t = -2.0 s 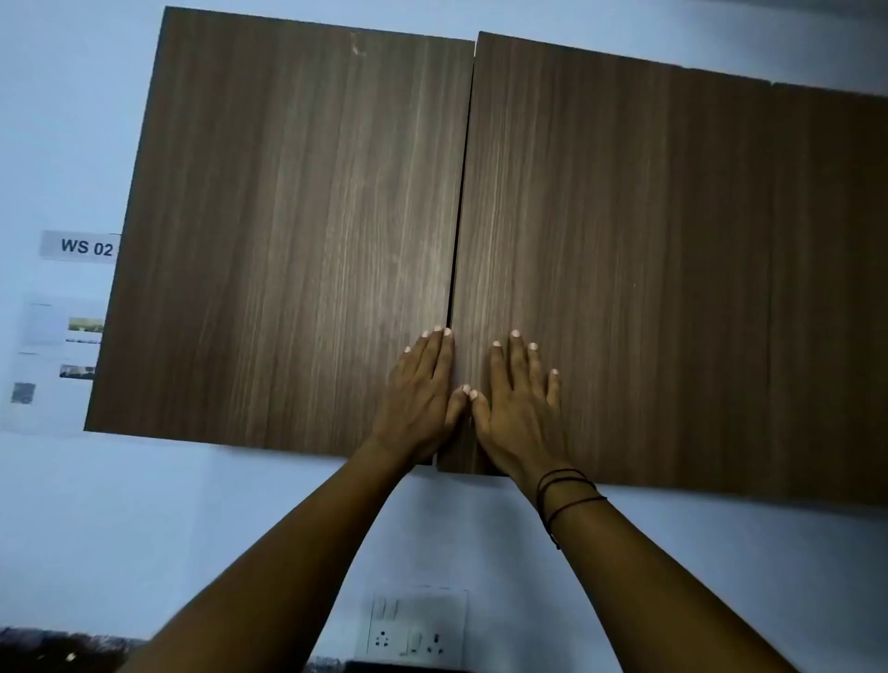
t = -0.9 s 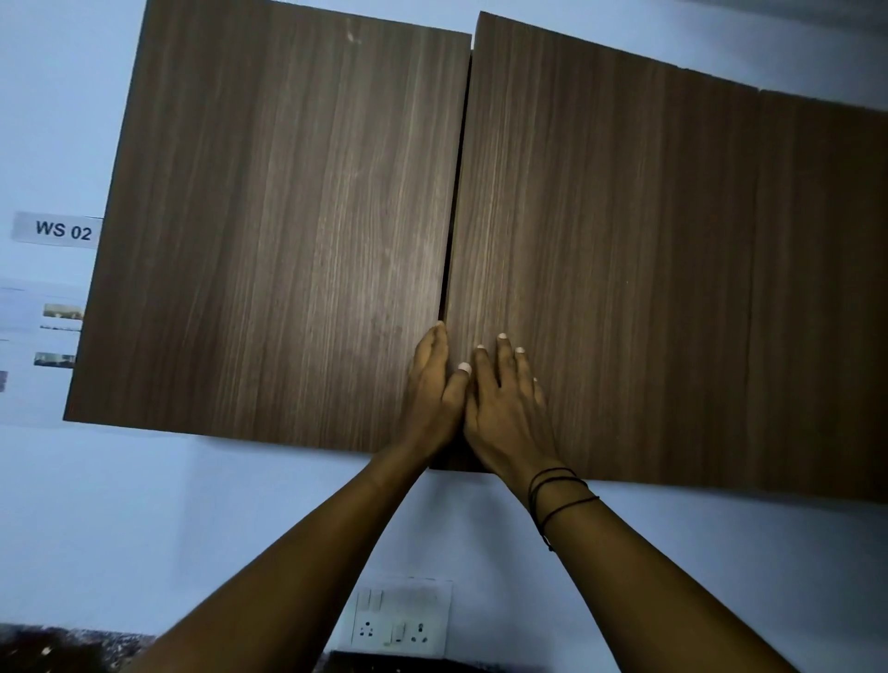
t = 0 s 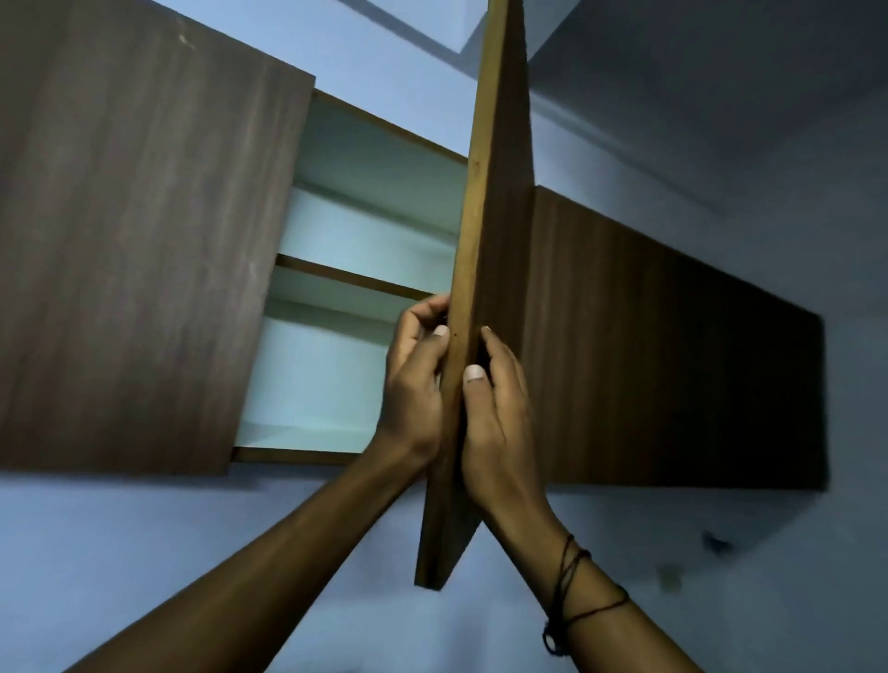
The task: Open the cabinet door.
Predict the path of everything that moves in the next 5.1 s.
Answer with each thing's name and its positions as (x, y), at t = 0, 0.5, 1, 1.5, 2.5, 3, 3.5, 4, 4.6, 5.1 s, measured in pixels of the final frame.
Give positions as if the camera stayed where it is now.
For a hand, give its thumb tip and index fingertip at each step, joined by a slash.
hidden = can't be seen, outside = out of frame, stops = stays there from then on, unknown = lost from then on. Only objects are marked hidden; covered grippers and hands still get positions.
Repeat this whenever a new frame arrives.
brown wooden cabinet door with white inside: (493, 294) (618, 312) (652, 320) (487, 324) (487, 324) (487, 324) hidden hidden hidden hidden
brown wooden cabinet door with white inside: (125, 239) (125, 239) hidden hidden (72, 233) (71, 231) outside outside outside outside
left hand: (440, 329)/(460, 304) (727, 370)/(695, 312) (806, 404)/(774, 347) (715, 403)/(696, 357) (240, 378)/(235, 326) (235, 375)/(228, 320) (82, 340)/(75, 237) outside unknown
right hand: (476, 367)/(480, 324) (753, 380)/(699, 379) (837, 416)/(786, 422) (721, 401)/(722, 357) (233, 373)/(263, 344) (231, 365)/(235, 355) (128, 336)/(93, 332) outside unknown

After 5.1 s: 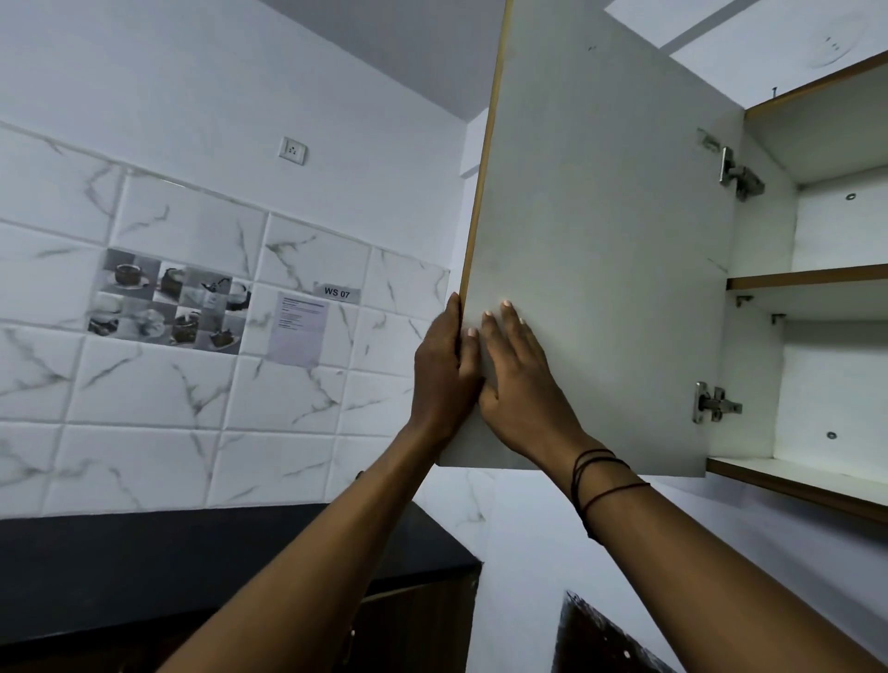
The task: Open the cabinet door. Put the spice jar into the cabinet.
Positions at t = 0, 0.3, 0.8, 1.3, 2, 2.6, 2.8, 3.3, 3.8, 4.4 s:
brown wooden cabinet door with white inside: (599, 257) (538, 309) stops
left hand: (468, 333)/(455, 297) (526, 378)/(527, 340) outside outside outside outside outside outside (818, 618)/(830, 614) (865, 430)/(857, 427)
right hand: (489, 375)/(486, 311) (535, 405)/(536, 343) outside outside outside outside outside outside outside/(884, 649) outside

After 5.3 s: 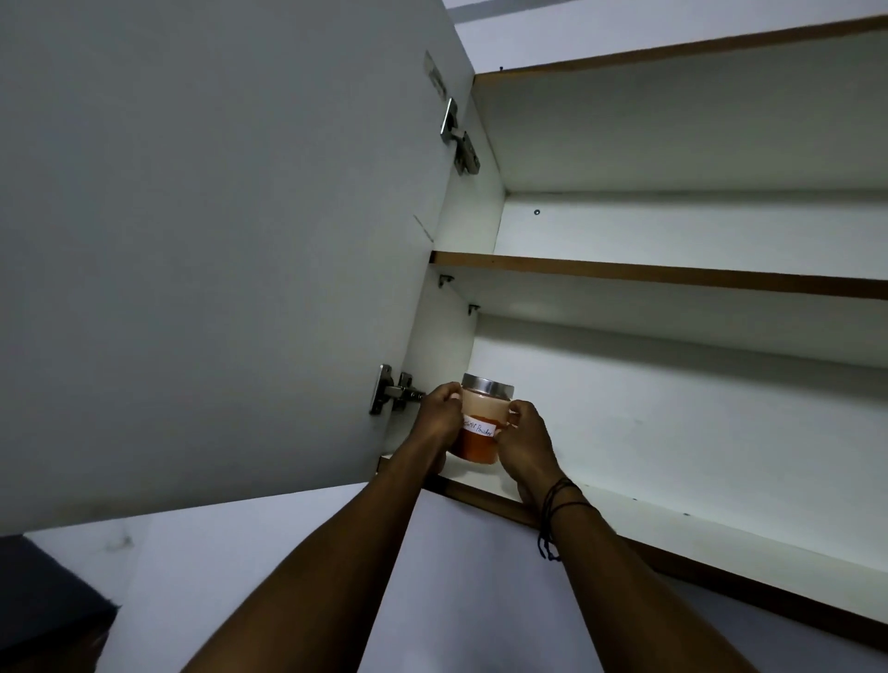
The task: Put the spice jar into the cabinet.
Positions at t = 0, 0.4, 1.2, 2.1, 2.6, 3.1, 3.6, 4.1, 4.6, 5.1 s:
left hand: (452, 398)/(464, 385) (449, 417)/(468, 402) (472, 490)/(490, 477) outside outside outside outside outside outside (497, 628)/(505, 641)
right hand: (499, 428)/(505, 404) (470, 449)/(467, 424) (497, 493)/(495, 469) outside outside outside outside outside outside (581, 664)/(589, 622)

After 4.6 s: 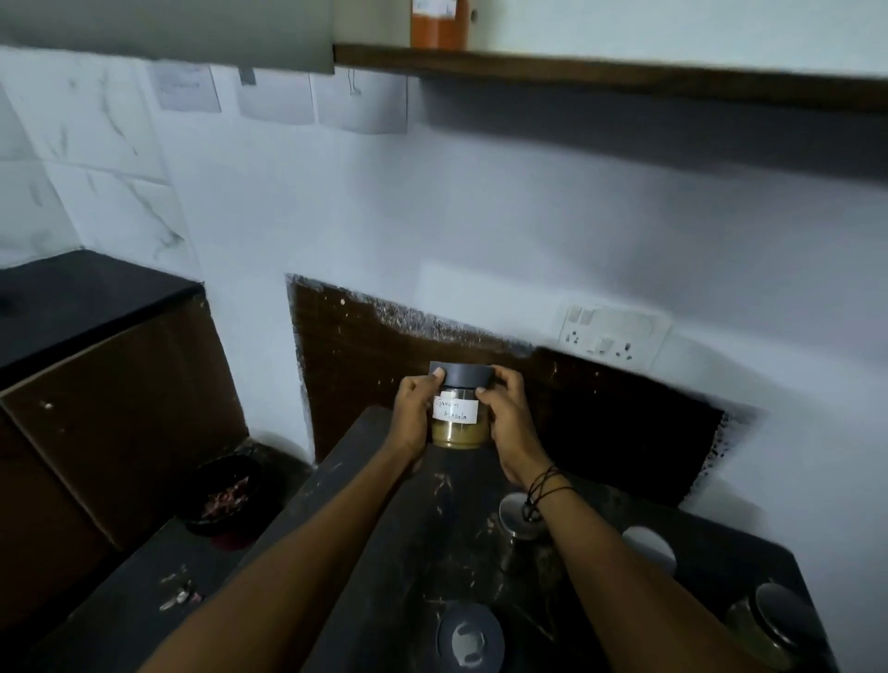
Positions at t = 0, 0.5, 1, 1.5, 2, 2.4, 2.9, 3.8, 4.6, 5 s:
grey-lidded jar of garam masala: (461, 405) (490, 176) outside outside outside outside outside stops
grey-lidded black pepper jar with spoon inside: (469, 641) (469, 641) (469, 641) (469, 641) (469, 641) (469, 641) (469, 641) (469, 641) (470, 633) (485, 601)
left hand: (440, 373)/(439, 385) (452, 140)/(461, 154) outside outside outside (494, 4)/outside (523, 6)/outside (525, 522)/(545, 520) (464, 579)/(482, 597) (453, 570)/(460, 579)
right hand: (480, 390)/(483, 370) (524, 153)/(533, 117) outside outside (488, 10)/outside (489, 33)/(499, 5) (545, 21)/outside (515, 535)/(516, 507) outside/(502, 612) (520, 612)/(523, 595)

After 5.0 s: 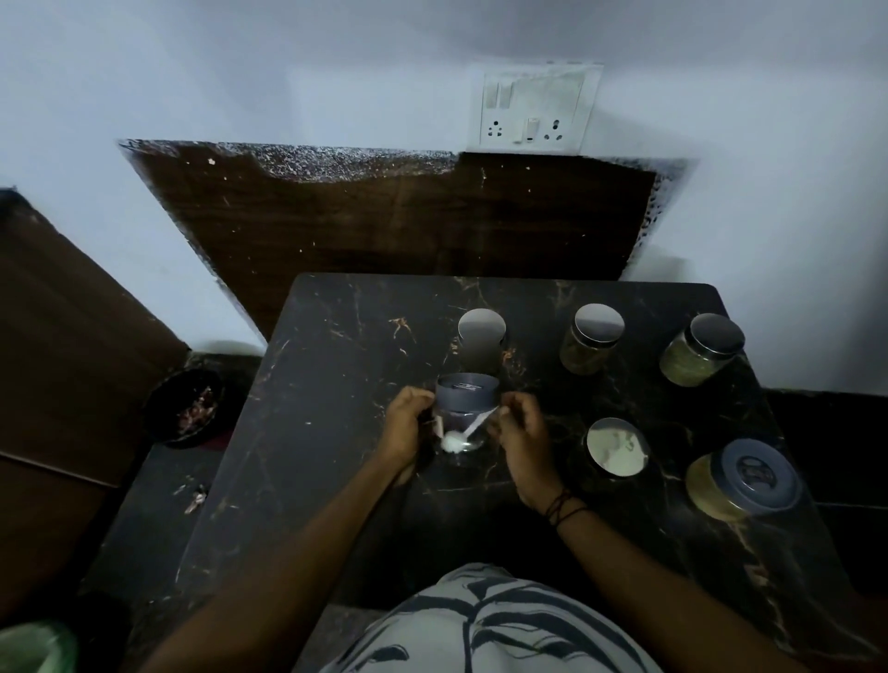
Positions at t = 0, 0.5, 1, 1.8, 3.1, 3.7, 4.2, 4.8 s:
grey-lidded black pepper jar with spoon inside: (465, 413) (467, 414) (461, 278) outside outside outside stops
left hand: (429, 400)/(437, 405) (449, 388)/(454, 392) (429, 255)/(440, 260) outside outside outside (445, 25)/(468, 13) (482, 319)/(496, 317)
right hand: (498, 412)/(497, 397) (496, 393)/(478, 392) (482, 279)/(478, 255) outside outside outside (457, 46)/(451, 13) (476, 331)/(476, 314)

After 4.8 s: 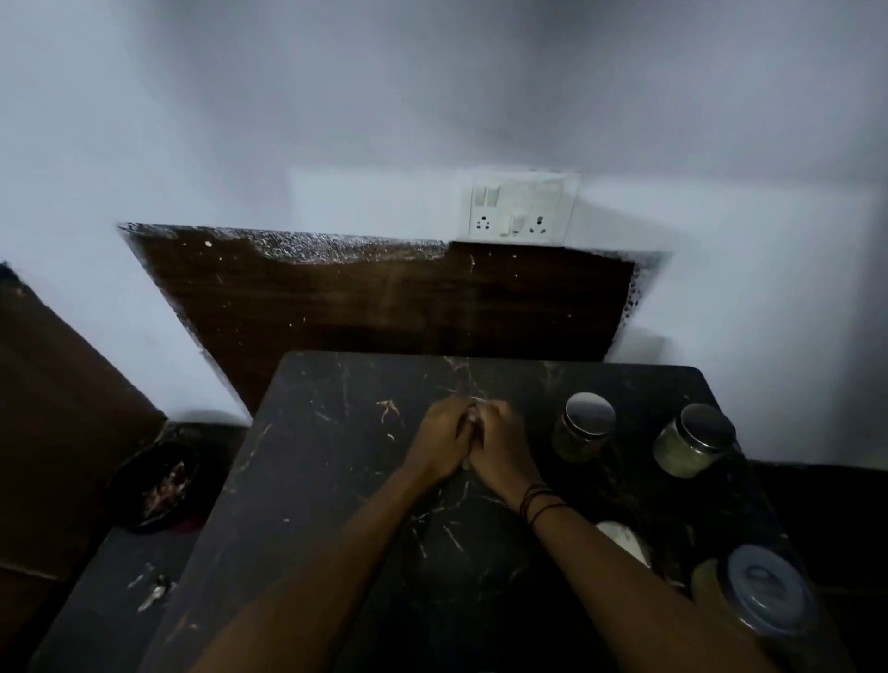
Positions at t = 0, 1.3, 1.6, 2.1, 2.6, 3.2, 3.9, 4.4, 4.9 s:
steel-lidded glass jar of cloves: hidden (452, 395) (452, 393) (458, 403) (458, 378) outside outside outside outside
left hand: (473, 416)/(488, 413) (426, 384)/(443, 384) (419, 353)/(456, 370) (431, 390)/(445, 384) (425, 367)/(432, 359) outside outside outside outside
right hand: (467, 428)/(467, 409) (456, 432)/(470, 404) (452, 424)/(463, 390) (473, 412)/(481, 392) (485, 393)/(487, 368) outside outside outside outside

